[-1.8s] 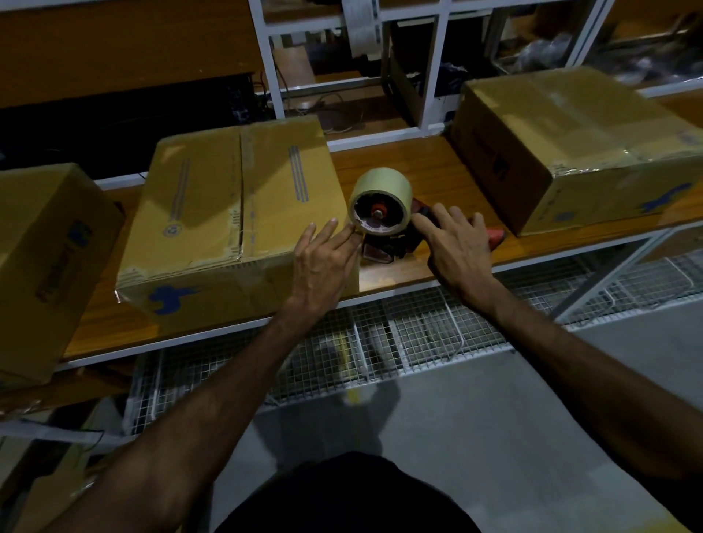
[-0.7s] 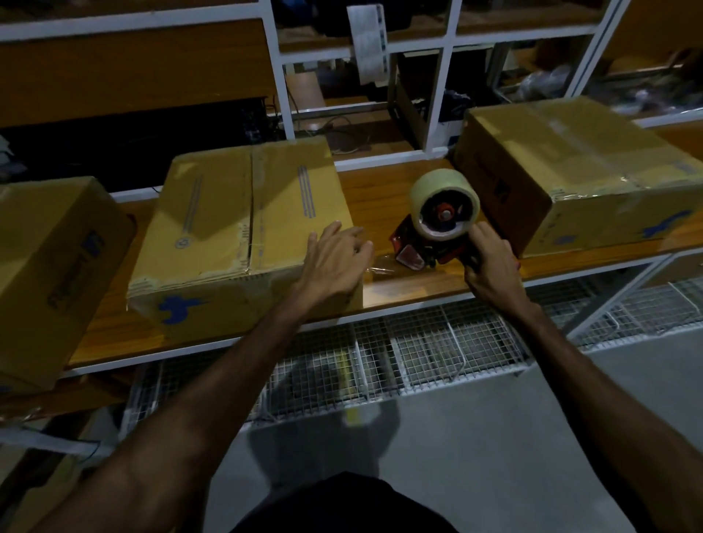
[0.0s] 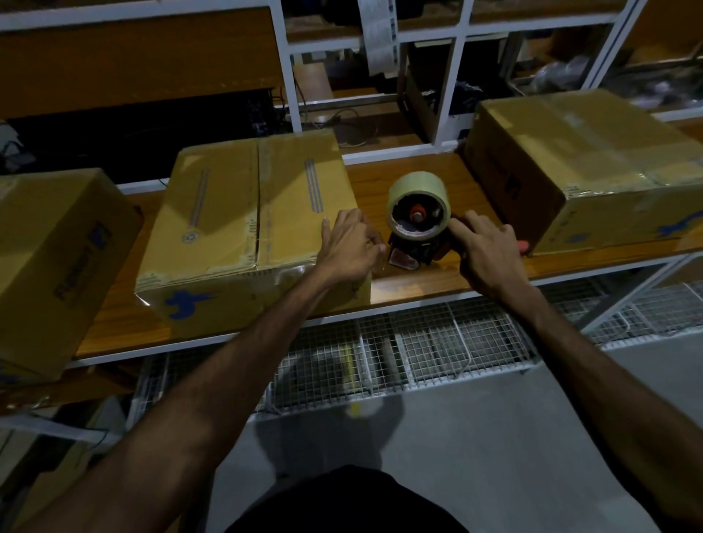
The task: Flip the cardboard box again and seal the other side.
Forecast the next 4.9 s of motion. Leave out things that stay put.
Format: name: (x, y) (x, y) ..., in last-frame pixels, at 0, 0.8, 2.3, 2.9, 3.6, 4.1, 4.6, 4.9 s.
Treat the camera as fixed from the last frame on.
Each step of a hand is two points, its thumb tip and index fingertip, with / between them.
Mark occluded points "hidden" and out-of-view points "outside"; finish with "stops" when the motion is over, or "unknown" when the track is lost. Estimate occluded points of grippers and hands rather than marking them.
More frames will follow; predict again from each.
left hand: (384, 245)/(379, 250) (385, 246)/(383, 245) (390, 239)/(384, 242) (390, 239)/(387, 242) (372, 229)/(385, 217) (366, 230)/(375, 215) stops
right hand: (466, 247)/(447, 221) (466, 246)/(448, 217) (428, 259)/(433, 236) (390, 249)/(382, 255) (388, 261)/(388, 264) (378, 275)/(381, 283) (379, 271)/(375, 267) (376, 265)/(367, 263)

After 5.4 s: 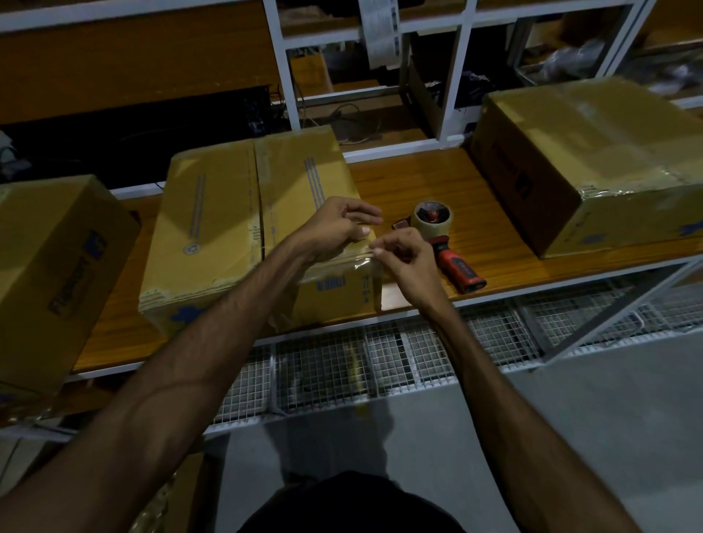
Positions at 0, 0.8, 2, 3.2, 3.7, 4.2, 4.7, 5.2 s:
left hand: (362, 234)/(376, 217) (322, 238)/(334, 221) (153, 314)/(154, 302) (161, 308)/(152, 310) (161, 309)/(149, 312) (159, 313)/(150, 311) (158, 312)/(151, 311) (253, 279)/(267, 252)
right hand: (375, 252)/(373, 250) (395, 277)/(375, 252) (201, 282)/(196, 281) (242, 290)/(258, 279) (359, 260)/(377, 250) (363, 263)/(371, 247) (372, 272)/(367, 244) (281, 274)/(279, 266)

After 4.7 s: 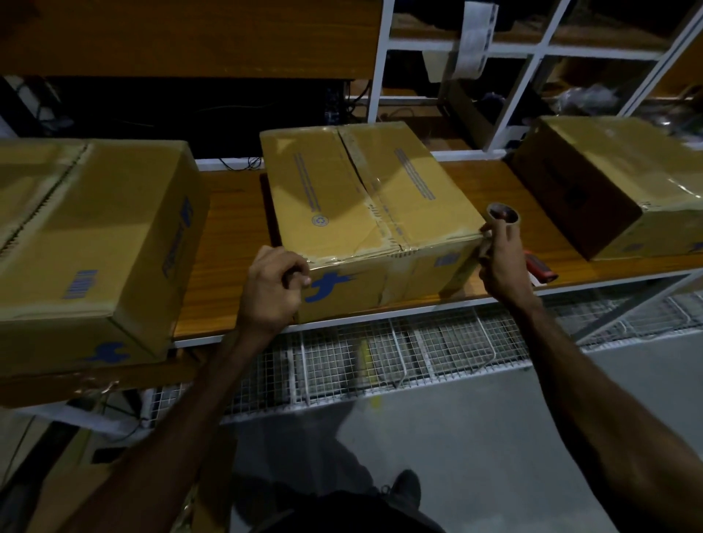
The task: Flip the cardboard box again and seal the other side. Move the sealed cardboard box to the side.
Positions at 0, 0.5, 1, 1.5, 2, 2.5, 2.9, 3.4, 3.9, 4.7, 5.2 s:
cardboard box with two printed stripes on top: (373, 214) (373, 214) (373, 214) (373, 214) (373, 214) (373, 214) (373, 214) (371, 209) (375, 230) (579, 195) outside
left hand: (302, 279)/(303, 276) (401, 252)/(404, 231) (390, 202)/(375, 183) (354, 140)/(338, 125) (357, 143)/(336, 126) (382, 226)/(384, 213) (352, 256)/(358, 244) (305, 253)/(293, 256) (278, 277)/(270, 294) (454, 203)/(433, 219) (664, 157)/(613, 183)
right hand: (482, 258)/(481, 232) (424, 251)/(409, 245) (414, 228)/(407, 237) (403, 209)/(392, 213) (414, 203)/(398, 201) (446, 208)/(434, 209) (458, 217)/(460, 201) (461, 224)/(455, 230) (480, 258)/(488, 250) outside outside

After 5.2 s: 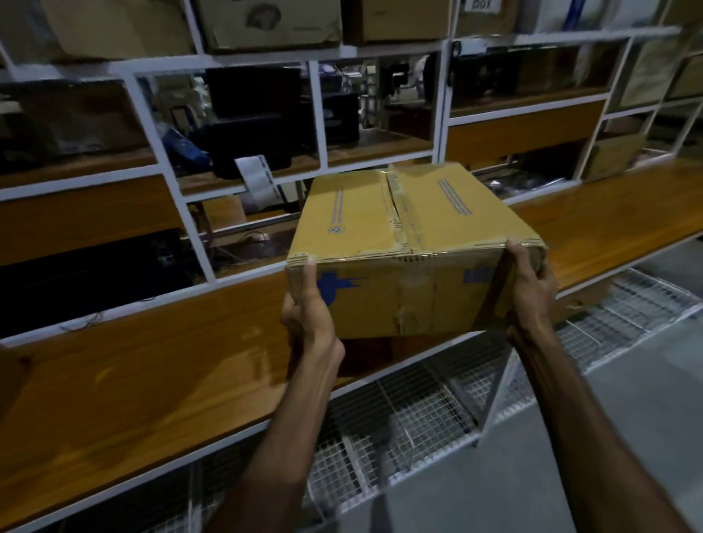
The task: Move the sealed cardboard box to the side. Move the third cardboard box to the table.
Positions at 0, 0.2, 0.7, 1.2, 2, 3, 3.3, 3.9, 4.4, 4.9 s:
cardboard box with two printed stripes on top: (411, 246) (437, 238) (450, 220) (440, 222) (442, 208) stops
cardboard box with barcode on top: (9, 379) (9, 379) (9, 379) (9, 379) (9, 379) (9, 379) outside outside outside (109, 395)
left hand: (312, 262)/(316, 283) (371, 238)/(368, 262) (439, 207)/(415, 234) (439, 211)/(410, 233) (369, 365)/(357, 351) outside outside outside outside outside
right hand: (513, 240)/(519, 244) (554, 211)/(558, 219) (569, 182)/(567, 199) (545, 186)/(560, 196) (433, 337)/(431, 334) outside outside outside (48, 404)/(87, 387) (191, 383)/(222, 370)

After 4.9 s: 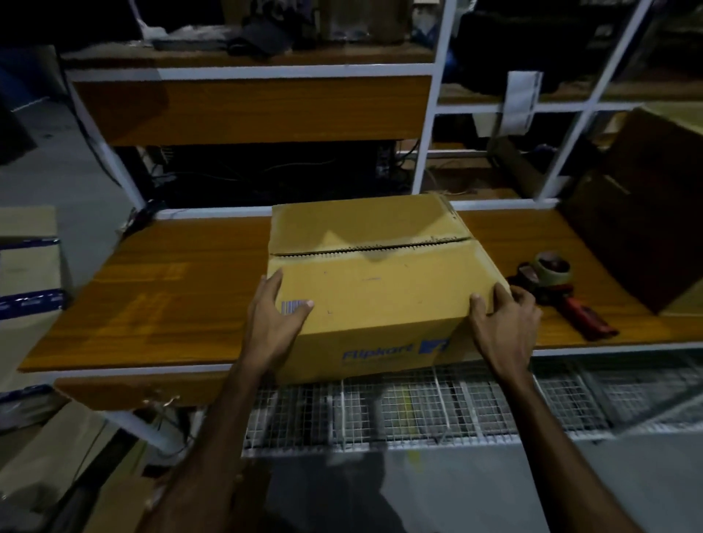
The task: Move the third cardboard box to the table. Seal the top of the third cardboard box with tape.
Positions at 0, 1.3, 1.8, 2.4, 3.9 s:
red tape dispenser with tape roll: (554, 288) (544, 281) (555, 258) (544, 184) (415, 178)
cardboard box with barcode on top: (379, 284) (419, 262) stops
left hand: (309, 300)/(279, 269) (501, 275)/(476, 250) (514, 264)/(495, 248) (496, 181)/(509, 220) (359, 211)/(367, 218)
right hand: (477, 298)/(497, 294) (555, 300)/(557, 290) (554, 276)/(562, 262) (533, 220)/(545, 206) (428, 208)/(428, 184)

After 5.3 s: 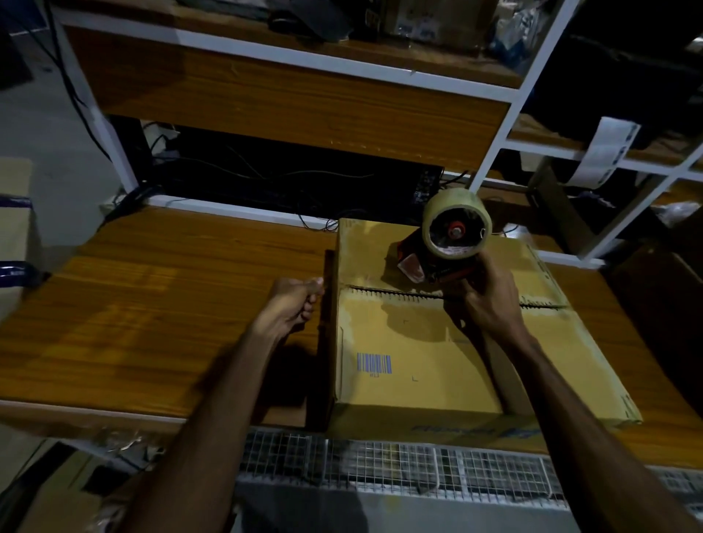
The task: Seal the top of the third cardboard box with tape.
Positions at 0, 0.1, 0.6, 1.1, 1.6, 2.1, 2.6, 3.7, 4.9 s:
red tape dispenser with tape roll: (445, 248) (443, 247) (429, 262) (427, 264) (425, 268) (494, 276) (575, 289) (571, 287) (537, 340)
cardboard box with barcode on top: (467, 335) (467, 335) (467, 335) (467, 335) (472, 339) (477, 345) (487, 345) (448, 332) (409, 315)
left hand: (321, 282)/(322, 293) (324, 284)/(325, 296) (331, 289)/(328, 307) (359, 289)/(352, 266) (355, 303)/(352, 275) (354, 310)/(360, 280) (369, 306)/(357, 293) (593, 351)/(504, 299) (481, 343)/(430, 284)
right hand: (456, 276)/(460, 243) (453, 275)/(459, 243) (452, 288)/(449, 261) (460, 288)/(450, 263) (453, 287)/(443, 266) (530, 297)/(516, 270) (598, 318)/(593, 294) (591, 322)/(586, 296) (567, 368)/(554, 337)

